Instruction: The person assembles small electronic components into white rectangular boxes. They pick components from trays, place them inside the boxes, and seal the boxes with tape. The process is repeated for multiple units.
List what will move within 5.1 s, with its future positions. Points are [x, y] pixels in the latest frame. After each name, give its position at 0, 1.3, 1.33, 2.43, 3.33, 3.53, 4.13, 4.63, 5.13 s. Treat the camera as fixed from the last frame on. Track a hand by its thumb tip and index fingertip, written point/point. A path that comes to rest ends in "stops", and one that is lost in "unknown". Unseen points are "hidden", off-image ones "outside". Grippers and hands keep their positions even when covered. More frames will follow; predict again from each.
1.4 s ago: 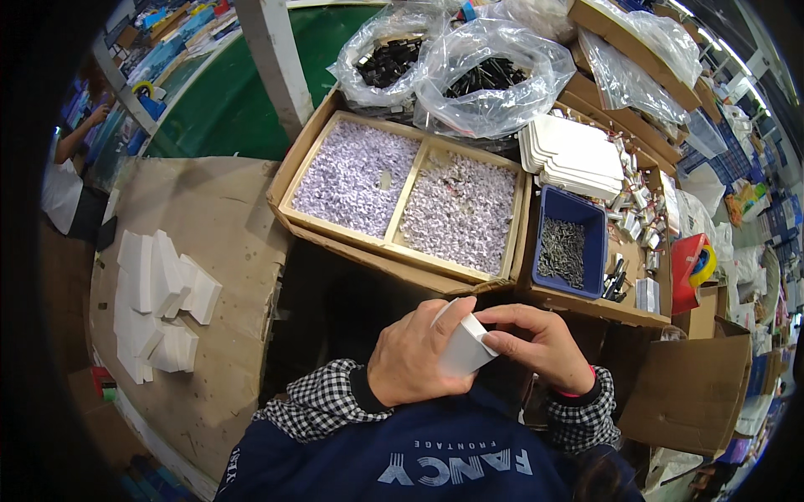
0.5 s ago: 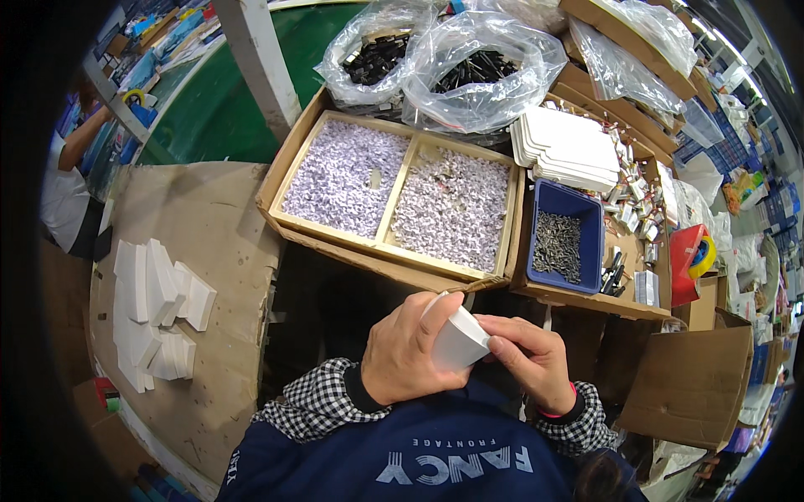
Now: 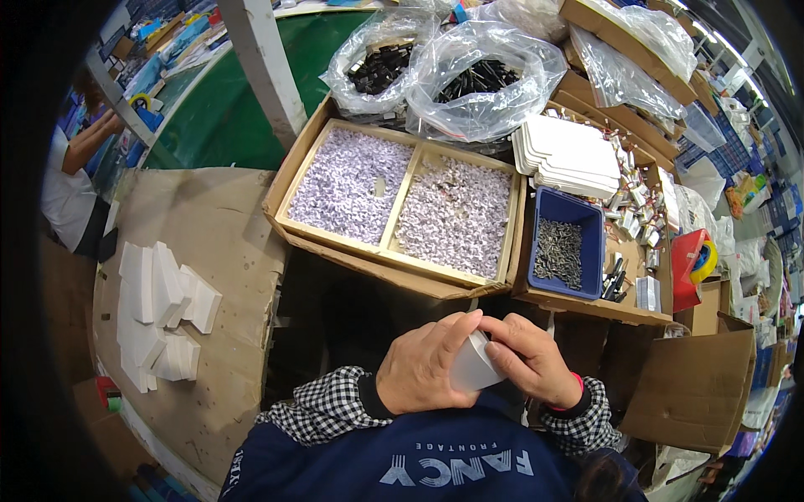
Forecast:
small white cardboard box: [475, 364] [464, 359] [464, 359] [462, 341] [476, 362] [477, 342] [479, 354] [475, 342] [474, 370]
left hand: [474, 382]/[484, 309] [479, 378]/[463, 322] [478, 377]/[462, 322] [473, 364]/[453, 297] [465, 376]/[462, 321] [487, 380]/[462, 300] [479, 378]/[478, 306] [481, 368]/[466, 290] [457, 394]/[478, 346]
right hand: [485, 354]/[474, 323] [460, 367]/[468, 339] [461, 366]/[468, 338] [477, 369]/[489, 318] [486, 362]/[493, 337] [484, 346]/[493, 317] [478, 361]/[480, 324] [486, 359]/[494, 329] [494, 379]/[487, 354]

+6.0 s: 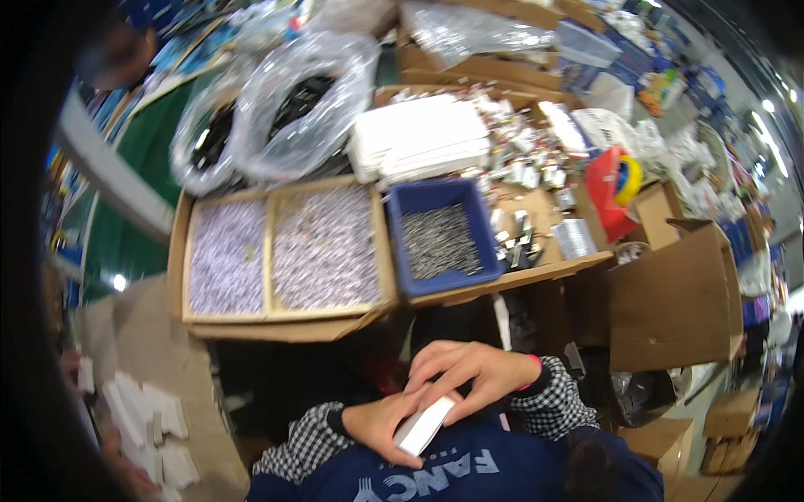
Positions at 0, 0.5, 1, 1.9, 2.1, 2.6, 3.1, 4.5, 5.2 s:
small white cardboard box: [423, 425] [406, 396] [389, 393] [389, 396] [392, 396] [392, 398] [397, 402] [378, 387] [382, 390]
piece of clear tape: hidden hidden [622, 213] [624, 220] [626, 220] [620, 223] hidden [392, 380] [392, 383]
left hand: [420, 467]/[457, 403] [409, 440]/[436, 372] [386, 422]/[408, 354] [384, 424]/[403, 356] [386, 422]/[406, 355] [385, 422]/[405, 355] [391, 426]/[410, 357] [409, 425]/[388, 344] [413, 426]/[389, 348]
right hand: [452, 422]/[424, 407] [577, 253]/[575, 246] [631, 211]/[623, 218] [631, 233]/[623, 233] [633, 232]/[625, 233] [616, 227]/[608, 228] [621, 236]/[612, 237] [394, 381]/[400, 384] [395, 387]/[402, 387]

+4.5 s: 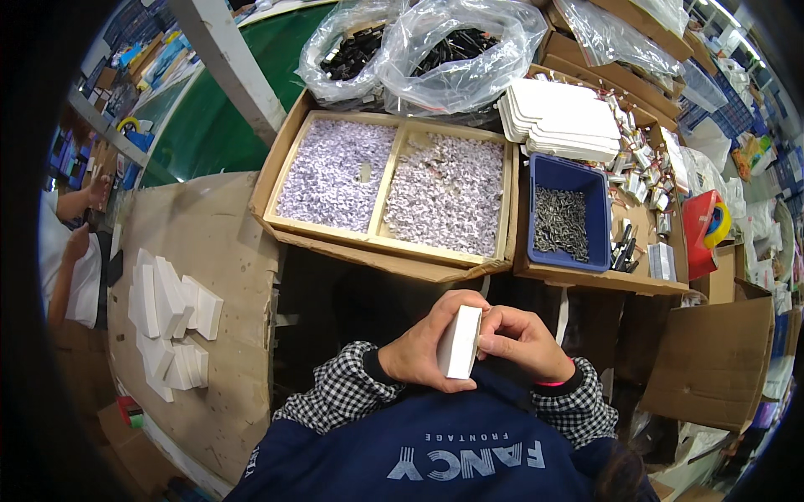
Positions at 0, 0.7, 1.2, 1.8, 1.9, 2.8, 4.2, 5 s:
small white cardboard box: [460, 343] [462, 347] [468, 352] [469, 376] [469, 382] hidden hidden hidden
small white cardboard box: hidden hidden hidden hidden hidden [453, 337] [472, 345] [484, 322]
small silvery packet: hidden hidden hidden hidden hidden [669, 264] [661, 262] [524, 315]
left hand: [472, 391]/[485, 303] [474, 393]/[487, 307] [480, 398]/[493, 306] [459, 423]/[510, 339] [451, 426]/[508, 351] [492, 390]/[442, 285] [478, 395]/[490, 309] [493, 348]/[470, 282]
right hand: [483, 341]/[484, 346] [479, 347]/[482, 350] [479, 345]/[489, 323] [479, 387]/[468, 365] [479, 393]/[460, 366] [516, 309]/[506, 279] [674, 255]/[673, 247] [532, 313]/[540, 295]

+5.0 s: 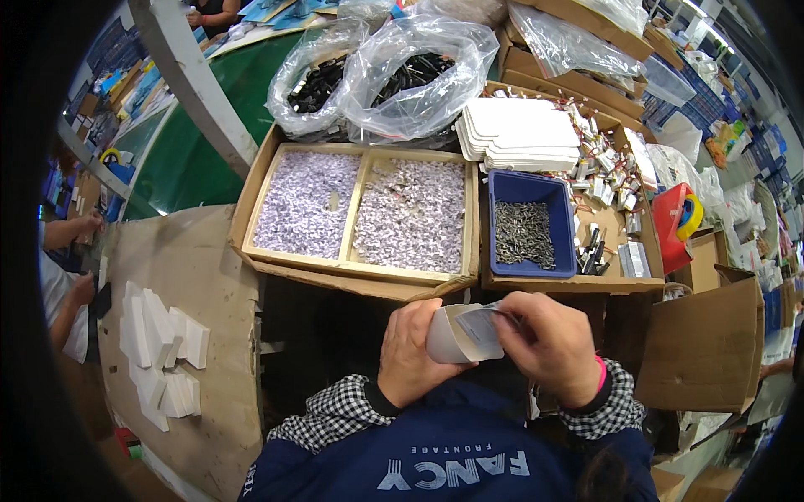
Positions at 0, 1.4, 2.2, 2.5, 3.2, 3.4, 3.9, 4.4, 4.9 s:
small white cardboard box: [457, 336] [454, 338] [450, 337] [451, 337] [454, 331] [452, 328] [438, 332] [439, 330] [440, 339]
bunch of black and silver components: [594, 255] [590, 259] [603, 233] [574, 223] [634, 220] [512, 315] [463, 321] [449, 332] hidden
left hand: [470, 360]/[440, 299] [461, 369]/[440, 304] [462, 373]/[438, 307] [463, 372]/[438, 306] [468, 363]/[436, 295] [465, 355]/[433, 294] [451, 342]/[423, 299] [454, 347]/[421, 295] [459, 372]/[416, 301]
right hand: [499, 323]/[504, 306] [590, 268]/[601, 260] [595, 243]/[601, 236] [567, 235]/[577, 224] [628, 217]/[634, 201] [508, 317]/[520, 290] [452, 328]/[462, 303] [455, 328]/[448, 298] [507, 287]/[507, 277]

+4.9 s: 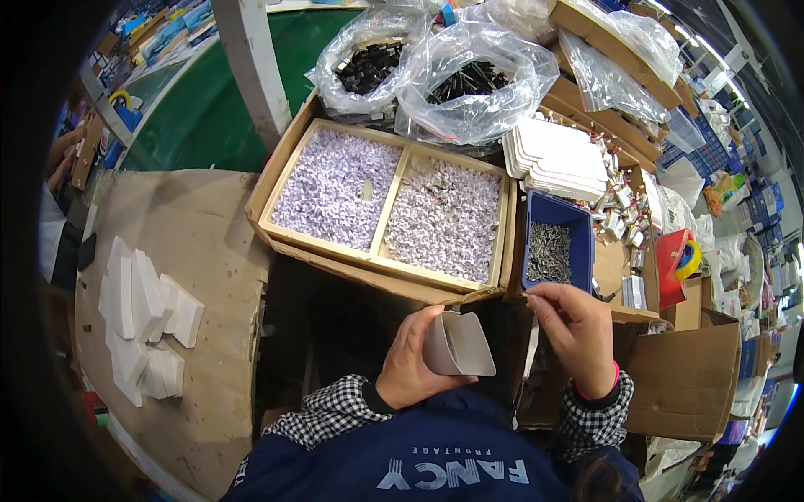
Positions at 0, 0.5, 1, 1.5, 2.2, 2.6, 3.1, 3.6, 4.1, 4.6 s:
small white cardboard box: [455, 345] [441, 345] [438, 339] [430, 332] [413, 326] [408, 326] [393, 320] [402, 322] [429, 337] [399, 359]
left hand: [466, 379]/[438, 305] [458, 383]/[428, 309] [456, 374]/[421, 302] [449, 361]/[412, 296] [435, 360]/[386, 296] [432, 360]/[382, 297] [420, 351]/[363, 292] [430, 348]/[376, 287] [441, 365]/[406, 307] [413, 377]/[377, 338]
right hand: [535, 302]/[536, 293] [544, 259]/[548, 253] [555, 256]/[557, 252] [458, 337]/[448, 320] [451, 216]/[452, 209] [387, 166]/[384, 158] [370, 175]/[371, 168] [423, 330]/[404, 310] [447, 349]/[445, 329] [415, 358]/[409, 340]

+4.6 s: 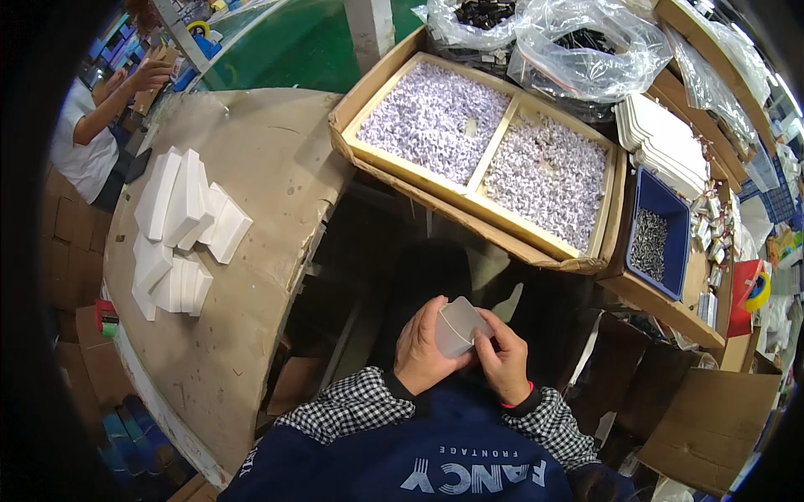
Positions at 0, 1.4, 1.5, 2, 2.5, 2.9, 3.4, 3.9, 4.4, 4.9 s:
small white cardboard box: [459, 329] [463, 337] [464, 339] [469, 339] [463, 335] [464, 343] [465, 348] [467, 345] [465, 350] [468, 354]
left hand: [466, 353]/[441, 300] [474, 351]/[459, 302] [475, 350]/[460, 302] [479, 354]/[465, 306] [474, 348]/[458, 302] [473, 361]/[462, 309] [476, 363]/[464, 312] [473, 363]/[462, 314] [471, 365]/[464, 316] [472, 368]/[474, 318]
right hand: [477, 331]/[476, 309] [472, 337]/[472, 319] [473, 335]/[474, 319] [489, 331]/[489, 322] [474, 326]/[474, 314] [469, 341]/[469, 322] [475, 350]/[472, 328] [482, 349]/[475, 330] [474, 347]/[472, 330] [474, 342]/[474, 330]

